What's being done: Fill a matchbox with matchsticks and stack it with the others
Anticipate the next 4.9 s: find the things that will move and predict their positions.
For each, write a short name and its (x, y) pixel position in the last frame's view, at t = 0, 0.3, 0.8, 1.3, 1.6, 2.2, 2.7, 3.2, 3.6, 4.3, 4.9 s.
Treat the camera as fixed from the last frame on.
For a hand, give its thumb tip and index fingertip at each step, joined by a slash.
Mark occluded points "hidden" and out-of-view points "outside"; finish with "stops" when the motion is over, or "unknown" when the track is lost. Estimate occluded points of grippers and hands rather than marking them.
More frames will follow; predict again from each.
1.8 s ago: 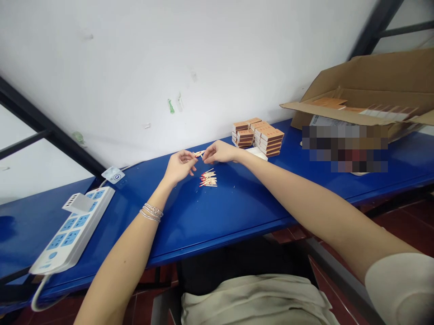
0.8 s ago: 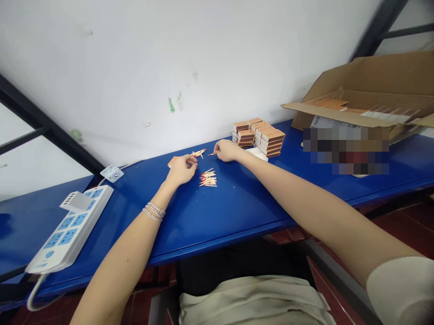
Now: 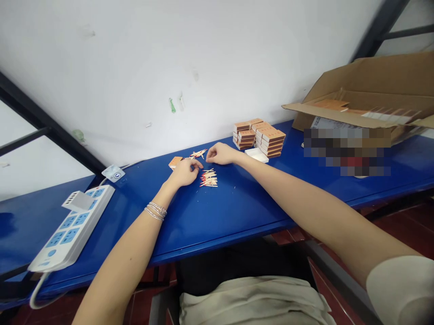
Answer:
left hand: (197, 171)/(203, 169) (196, 171)/(203, 172) (193, 170)/(199, 170) (196, 172)/(201, 169) (203, 170)/(200, 173) (205, 170)/(207, 173) (185, 162)/(187, 161) (193, 160)/(191, 161) (203, 167)/(203, 171) (191, 165)/(191, 165) (202, 157)/(198, 156)
right hand: (207, 162)/(207, 162) (205, 157)/(204, 158) (209, 167)/(208, 169) (212, 172)/(211, 173) (210, 168)/(207, 168) (211, 162)/(209, 163) (202, 159)/(201, 161) (212, 167)/(209, 168) (208, 156)/(203, 154) (211, 158)/(206, 154) (201, 160)/(195, 159)

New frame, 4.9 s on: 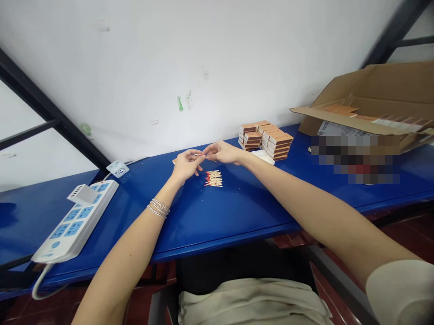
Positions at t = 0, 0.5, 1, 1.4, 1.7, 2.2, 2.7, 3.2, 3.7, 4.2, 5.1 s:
red-tipped matchstick: hidden (218, 161) (214, 164) (212, 170) hidden hidden hidden hidden hidden hidden hidden
left hand: (208, 157)/(204, 155) (215, 170)/(214, 170) (195, 164)/(196, 161) (194, 161)/(192, 162) (193, 160)/(192, 161) (194, 163)/(192, 166) (202, 162)/(200, 164) (204, 165)/(202, 166) (201, 162)/(198, 165) (213, 171)/(208, 174) (200, 165)/(199, 166)
right hand: (207, 159)/(201, 158) (214, 160)/(209, 160) (210, 160)/(208, 161) (214, 171)/(212, 170) (218, 170)/(215, 169) (217, 166)/(213, 167) (205, 159)/(204, 162) (204, 158)/(206, 162) (212, 174)/(212, 173) (204, 159)/(214, 163) (208, 158)/(205, 159)

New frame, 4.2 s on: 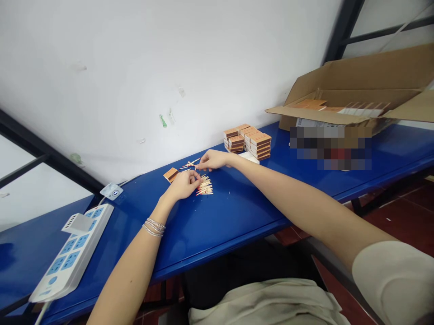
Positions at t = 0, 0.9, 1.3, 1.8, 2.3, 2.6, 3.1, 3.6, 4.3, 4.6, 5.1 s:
red-tipped matchstick: hidden hidden (196, 167) (202, 176) (202, 176) (202, 176) hidden hidden hidden hidden hidden
left hand: (204, 180)/(200, 183) (191, 176)/(191, 177) (185, 176)/(185, 173) (184, 173)/(183, 175) (183, 172)/(182, 175) (191, 174)/(192, 175) (201, 184)/(204, 180) (205, 192)/(205, 186) (206, 198)/(200, 189) (204, 196)/(200, 189) (202, 195)/(202, 189)
right hand: (193, 170)/(203, 172) (199, 168)/(196, 169) (204, 167)/(202, 169) (203, 173)/(200, 174) (204, 172)/(201, 173) (204, 170)/(201, 171) (204, 174)/(203, 176) (209, 183)/(206, 184) (210, 198)/(205, 188) (210, 195)/(206, 187) (207, 194)/(207, 185)

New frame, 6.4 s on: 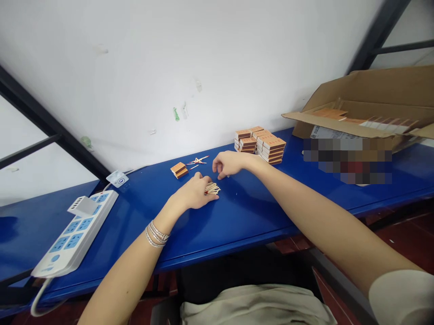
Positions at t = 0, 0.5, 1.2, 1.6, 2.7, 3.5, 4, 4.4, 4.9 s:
red-tipped matchstick: hidden hidden hidden hidden (213, 183) (216, 192) stops
left hand: (219, 197)/(213, 187) (210, 191)/(208, 185) (208, 189)/(207, 186) (205, 187)/(206, 185) stops
right hand: (221, 181)/(216, 174) (223, 196)/(220, 184) (217, 191)/(215, 183) (216, 186)/(213, 187) (224, 183)/(221, 184) (222, 184)/(219, 185) (223, 189)/(222, 189) (219, 185)/(216, 184) (225, 188)/(223, 187)

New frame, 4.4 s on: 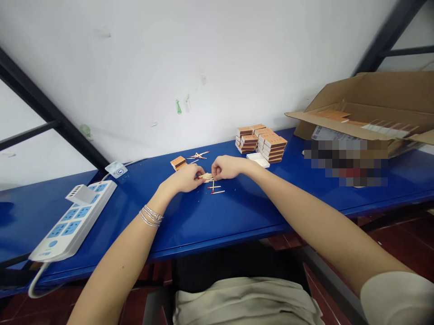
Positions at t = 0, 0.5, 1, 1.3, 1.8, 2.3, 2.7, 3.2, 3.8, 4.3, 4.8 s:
right hand: (218, 180)/(216, 180) (224, 183)/(222, 183) (215, 179)/(212, 180) (220, 174)/(216, 175) (210, 181)/(208, 181) (214, 181)/(211, 182) (213, 176)/(210, 178) (218, 179)/(216, 180) (229, 170)/(224, 172) (215, 176)/(213, 176) (212, 174)/(209, 175)

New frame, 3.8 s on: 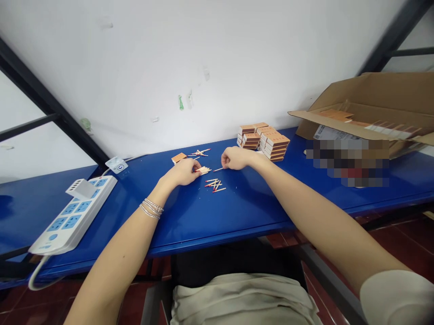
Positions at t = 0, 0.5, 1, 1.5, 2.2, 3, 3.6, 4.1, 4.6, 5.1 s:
right hand: (230, 168)/(225, 169) (216, 173)/(214, 173) (213, 172)/(210, 172) (218, 174)/(215, 176) (219, 171)/(216, 172) (211, 173)/(208, 173) (218, 173)/(216, 173) (221, 168)/(216, 168) (216, 170)/(214, 170) (218, 175)/(216, 174)

